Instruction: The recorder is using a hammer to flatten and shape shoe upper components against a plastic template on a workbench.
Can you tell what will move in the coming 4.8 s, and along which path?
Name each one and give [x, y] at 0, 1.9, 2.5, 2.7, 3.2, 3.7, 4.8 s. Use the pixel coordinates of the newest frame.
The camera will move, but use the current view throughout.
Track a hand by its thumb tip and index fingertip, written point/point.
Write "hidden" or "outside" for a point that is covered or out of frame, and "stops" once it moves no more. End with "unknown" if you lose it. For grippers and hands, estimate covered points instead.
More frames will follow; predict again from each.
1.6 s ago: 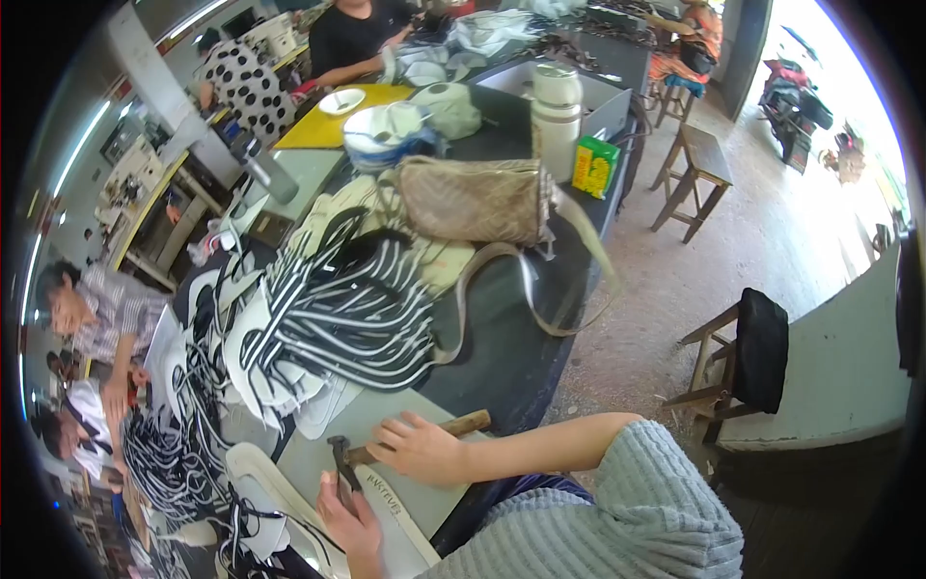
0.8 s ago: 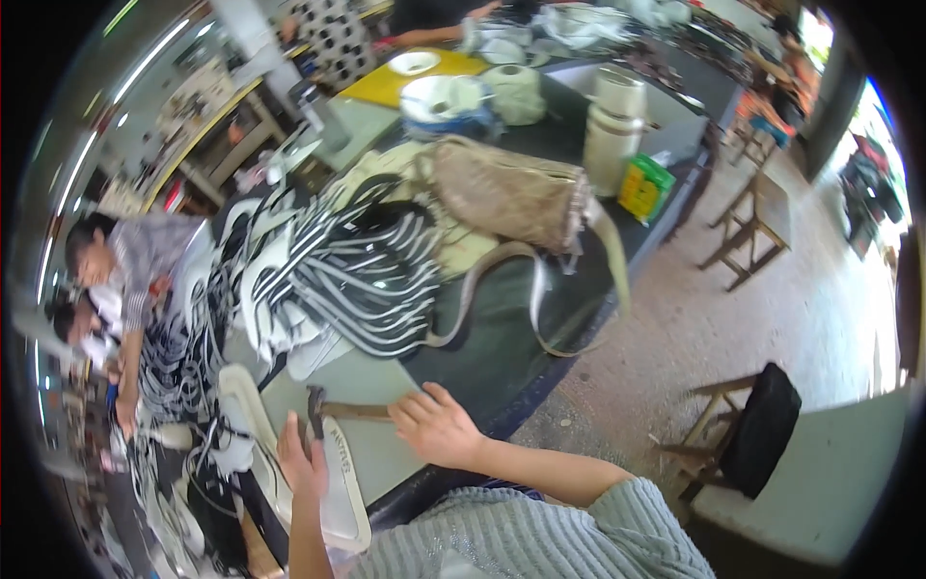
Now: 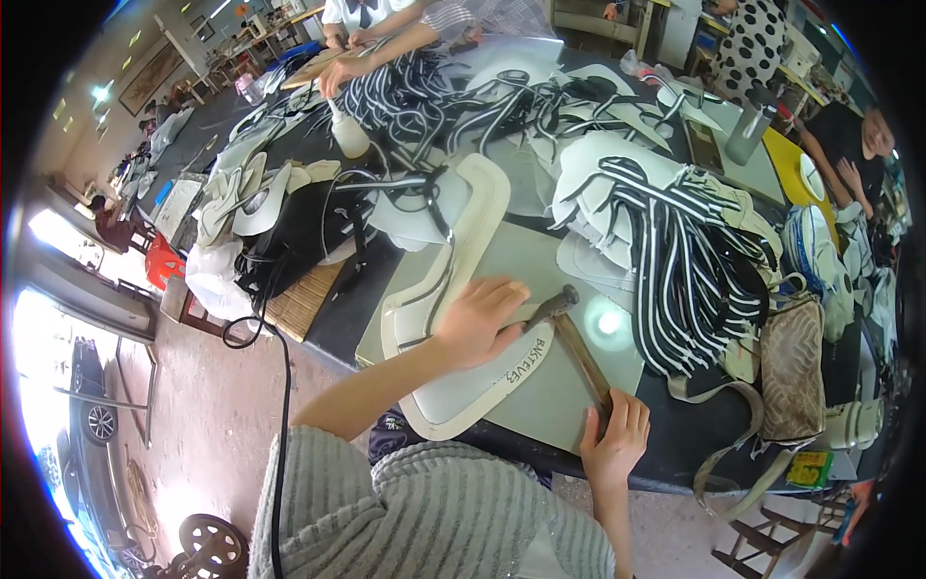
wooden-handled hammer: [576, 347] [589, 360] [589, 360] [589, 360] [589, 360] [582, 344] [608, 359]
cream plastic template: [485, 398] [499, 383] [468, 349] [481, 353] [485, 397] [468, 406] [447, 383]
white shoe upper with striped trim: [456, 373] [460, 366] [438, 332] [447, 340] [447, 382] [447, 398] [436, 375]
black zippered pouch: [301, 234] [301, 234] [301, 234] [301, 234] [301, 234] [301, 234] [285, 214]
left hand: [517, 326]/[526, 293] [514, 298]/[525, 266] [495, 270]/[512, 245] [487, 284]/[503, 256] [468, 337]/[486, 320] [497, 355]/[516, 333] [259, 221]/[257, 199]

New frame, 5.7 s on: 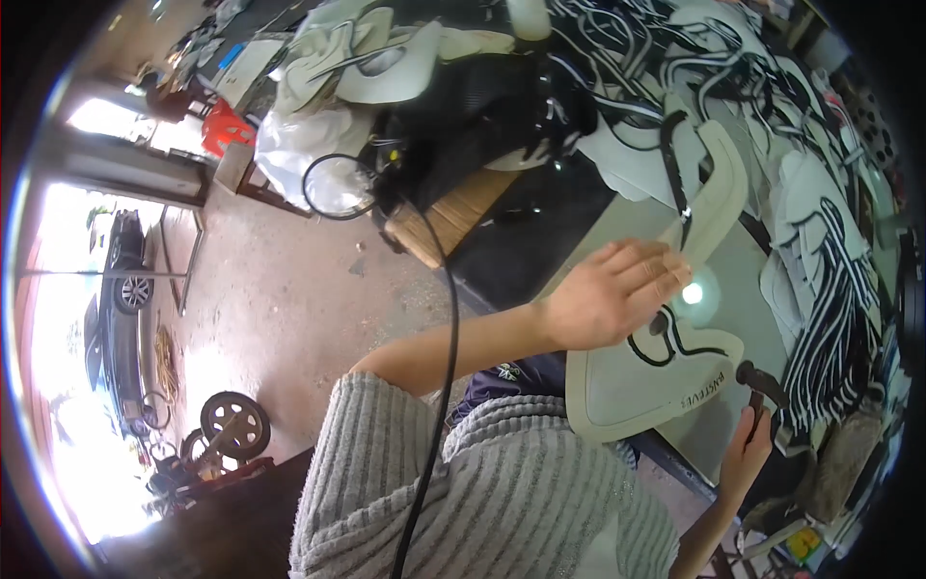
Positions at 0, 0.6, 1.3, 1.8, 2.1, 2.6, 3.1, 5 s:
wooden-handled hammer: [757, 401] [743, 387] [751, 380] [749, 376] [725, 381] stops
left hand: [647, 297]/[677, 267] [685, 336]/[705, 318] [687, 355]/[710, 350] [687, 356]/[709, 349] [678, 341]/[706, 327] [678, 348]/[702, 333] [678, 352]/[701, 344] [673, 346]/[691, 333]
right hand: [748, 411]/[747, 413] [736, 389]/[741, 406] [743, 378]/[755, 395] [737, 377]/[749, 392] [718, 384]/[731, 399] [726, 385]/[736, 404] [720, 383]/[732, 402] [713, 384]/[725, 401]

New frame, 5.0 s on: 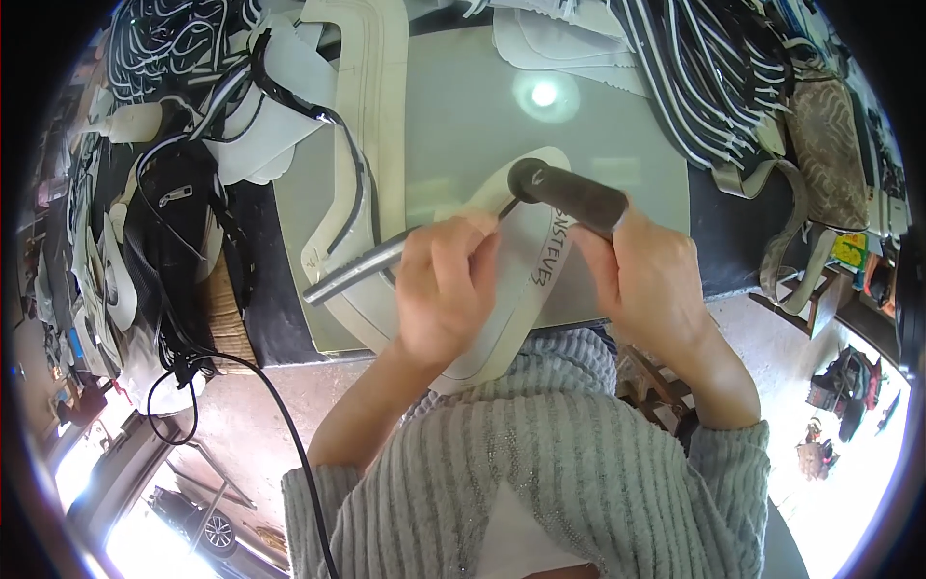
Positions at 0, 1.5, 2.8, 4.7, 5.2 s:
wooden-handled hammer: [596, 213] [562, 241] [560, 243] [550, 240] [529, 255]
cream plastic template: [521, 307] [516, 318] [517, 315] [507, 326] [513, 326]
left hand: [483, 236]/[474, 218] [470, 257]/[457, 224] [473, 259]/[467, 197] [457, 275]/[480, 260] [442, 278]/[463, 258]
right hand: [567, 237]/[606, 237] [554, 254]/[589, 252] [550, 256]/[585, 249] [539, 269]/[575, 263] [529, 278]/[568, 266]

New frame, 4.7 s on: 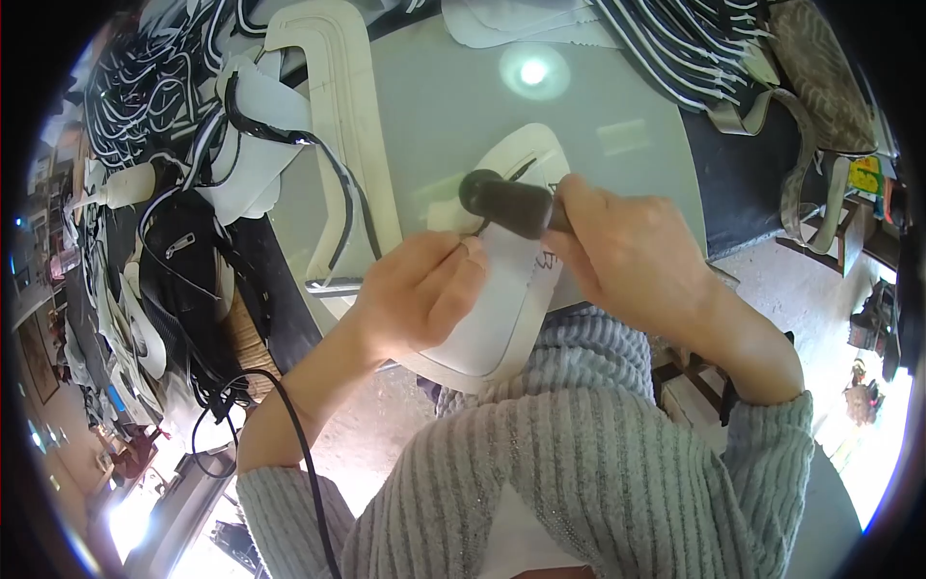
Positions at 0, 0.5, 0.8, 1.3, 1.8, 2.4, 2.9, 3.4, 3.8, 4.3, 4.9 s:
wooden-handled hammer: [550, 214] [532, 234] [528, 236] [525, 236] [597, 166] [617, 147] [619, 210] [589, 223] [597, 219] [635, 202] [628, 141]
cream plastic template: [521, 311] [526, 309] [527, 314] [526, 315] [516, 308] [528, 306] [527, 315] [537, 306] [543, 291] [548, 282] [518, 316]
white shoe upper with striped trim: [477, 316] [471, 314] [466, 318] [463, 320] [458, 319] [473, 315] [452, 313] [455, 312] [446, 312] [443, 308] [446, 318]
left hand: [463, 267]/[480, 248] [448, 272]/[461, 249] [444, 267]/[455, 250] [438, 249]/[446, 235] [431, 247]/[405, 194] [463, 332]/[433, 288] [500, 304]/[498, 268] [508, 301]/[507, 266] [512, 311]/[509, 276] [516, 310]/[510, 273] [467, 312]/[439, 281]
right hand: [544, 246]/[581, 233] [536, 258]/[575, 238] [534, 260]/[571, 242] [528, 259]/[568, 244] [562, 202]/[603, 194] [598, 179]/[634, 184] [606, 226]/[638, 226] [577, 238]/[618, 240] [587, 241]/[627, 243] [588, 224]/[624, 224] [599, 172]/[604, 175]

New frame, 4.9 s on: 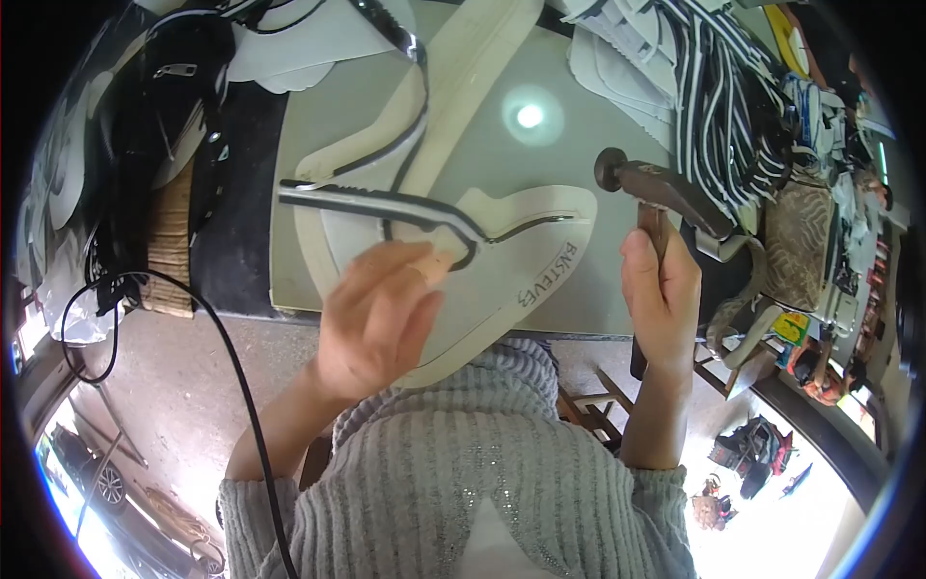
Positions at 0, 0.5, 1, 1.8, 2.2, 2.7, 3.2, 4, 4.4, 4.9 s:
wooden-handled hammer: [654, 220] [557, 219] [551, 174] [546, 174] [534, 167] [533, 168] [529, 166] [547, 271] [512, 277] [530, 296]
cream plastic template: [495, 321] [471, 340] [472, 338] [472, 326] [479, 327] [474, 327] [471, 329] [477, 333] [476, 336] [469, 343]
left hand: [436, 300]/[439, 258] [444, 365]/[451, 280] [459, 293]/[428, 228] [441, 273]/[434, 235] [447, 285]/[444, 256] [446, 286]/[451, 260] [445, 286]/[431, 245] [455, 299]/[462, 272] [456, 300]/[460, 274] [437, 306]/[455, 284]
right hand: [622, 231]/[618, 235] [528, 235]/[550, 219] [524, 211]/[546, 199] [495, 225]/[514, 196] [490, 196]/[511, 179] [489, 195]/[508, 180] [483, 194]/[504, 180] [533, 303]/[557, 296] [518, 304]/[551, 300] [526, 312]/[558, 310]

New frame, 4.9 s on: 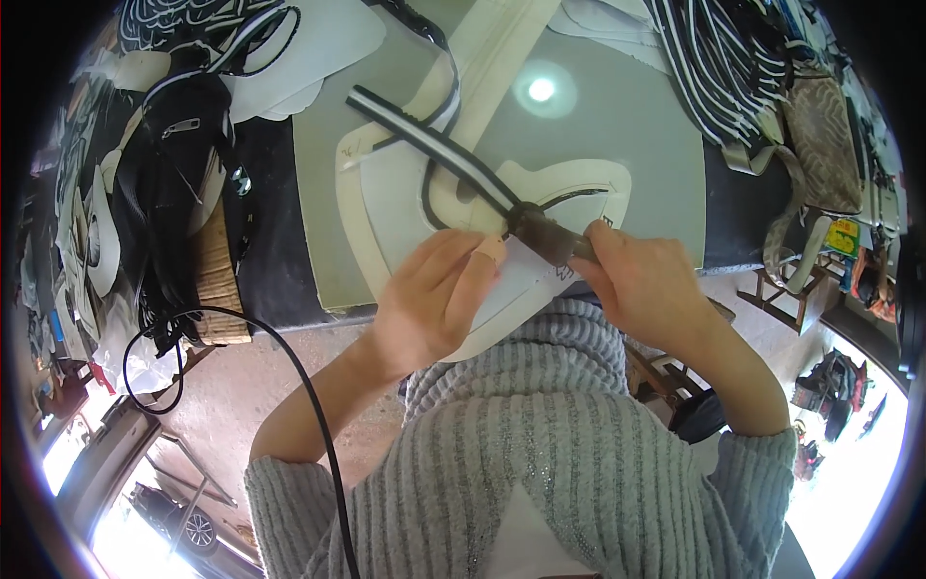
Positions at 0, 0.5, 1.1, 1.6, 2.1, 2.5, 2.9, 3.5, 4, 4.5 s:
wooden-handled hammer: [573, 246] [574, 257] [555, 263] [570, 270] [550, 274] [652, 222] [636, 216] [609, 246] [615, 240] [606, 243]
cream plastic template: [521, 304] [514, 311] [508, 312] [505, 314] [504, 315] [593, 248] [601, 254] [595, 270] [590, 269] [585, 276]
white shoe upper with striped trim: [463, 263] [458, 268] [463, 275] [467, 280] [465, 282] [536, 236] [539, 245] [536, 252] stops
left hand: [484, 274]/[493, 246] [484, 273]/[494, 250] [471, 263]/[475, 243] [453, 262]/[466, 233] [449, 265]/[468, 224] [513, 236]/[508, 170] [516, 229]/[533, 194] [501, 235]/[517, 177] [501, 246]/[524, 218] [495, 246]/[518, 215]
right hand: [572, 263]/[604, 255] [571, 275]/[610, 274] [556, 283]/[597, 280] [564, 291]/[599, 287] [551, 289]/[588, 287] [644, 239]/[639, 228] [619, 235]/[642, 242] [602, 260]/[631, 263] [595, 266]/[629, 271] [587, 258]/[619, 264]

